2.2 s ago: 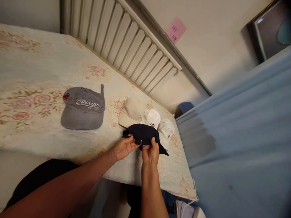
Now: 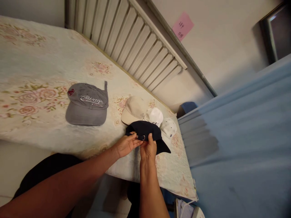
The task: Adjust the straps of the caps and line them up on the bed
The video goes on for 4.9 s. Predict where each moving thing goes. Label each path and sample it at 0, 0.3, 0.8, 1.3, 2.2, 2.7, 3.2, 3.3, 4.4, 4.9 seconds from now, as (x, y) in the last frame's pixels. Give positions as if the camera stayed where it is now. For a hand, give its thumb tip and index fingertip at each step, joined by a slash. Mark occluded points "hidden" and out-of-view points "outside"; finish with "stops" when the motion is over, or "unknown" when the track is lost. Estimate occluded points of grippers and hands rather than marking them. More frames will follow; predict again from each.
left hand: (137, 134)/(136, 135) (137, 134)/(135, 134) (139, 142)/(137, 148) (136, 139)/(138, 142) (137, 137)/(135, 143) (137, 136)/(134, 141) (131, 133)/(133, 133) (129, 132)/(130, 131) (129, 132)/(128, 133) (133, 136)/(137, 135)
right hand: (150, 132)/(150, 129) (146, 133)/(145, 130) (152, 133)/(153, 131) (148, 132)/(149, 130) (156, 132)/(155, 130) (139, 134)/(138, 136) (143, 131)/(144, 131) (144, 131)/(145, 131) (136, 132)/(135, 131) (144, 127)/(141, 130)

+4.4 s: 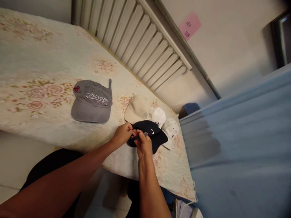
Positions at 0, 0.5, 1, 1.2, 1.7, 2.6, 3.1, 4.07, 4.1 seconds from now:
left hand: (132, 131)/(131, 131) (136, 135)/(141, 134) (136, 140)/(138, 141) (136, 138)/(137, 139) (139, 135)/(138, 136) (137, 130)/(137, 129) (132, 127)/(129, 130) (134, 132)/(131, 134) (134, 132)/(131, 134)
right hand: (140, 131)/(138, 130) (148, 127)/(144, 129) (143, 132)/(140, 132) (139, 137)/(136, 136) (138, 143)/(138, 136) (140, 146)/(139, 138) stops

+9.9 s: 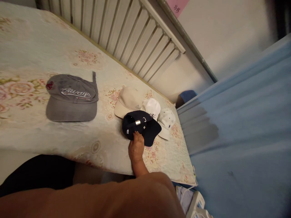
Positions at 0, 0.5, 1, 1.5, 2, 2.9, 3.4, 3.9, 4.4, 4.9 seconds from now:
dark navy baseball cap: (141, 126) (141, 126) (140, 126) (140, 127) (140, 127) (140, 127) (140, 127) (139, 118) (140, 130) (136, 142)

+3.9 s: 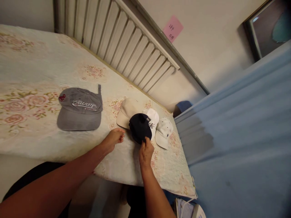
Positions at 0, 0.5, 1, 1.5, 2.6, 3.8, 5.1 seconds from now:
dark navy baseball cap: (140, 128) (142, 139) (137, 150) (132, 152) stops
left hand: (125, 134)/(125, 132) (129, 129)/(133, 134) (132, 135)/(137, 134) (131, 137)/(137, 142) (134, 137)/(139, 142) stops
right hand: (145, 141)/(142, 137) (160, 134)/(159, 129) (151, 145)/(150, 142) (141, 153)/(141, 150) (142, 151)/(141, 148) (148, 152)/(145, 147) (147, 152)/(144, 146)

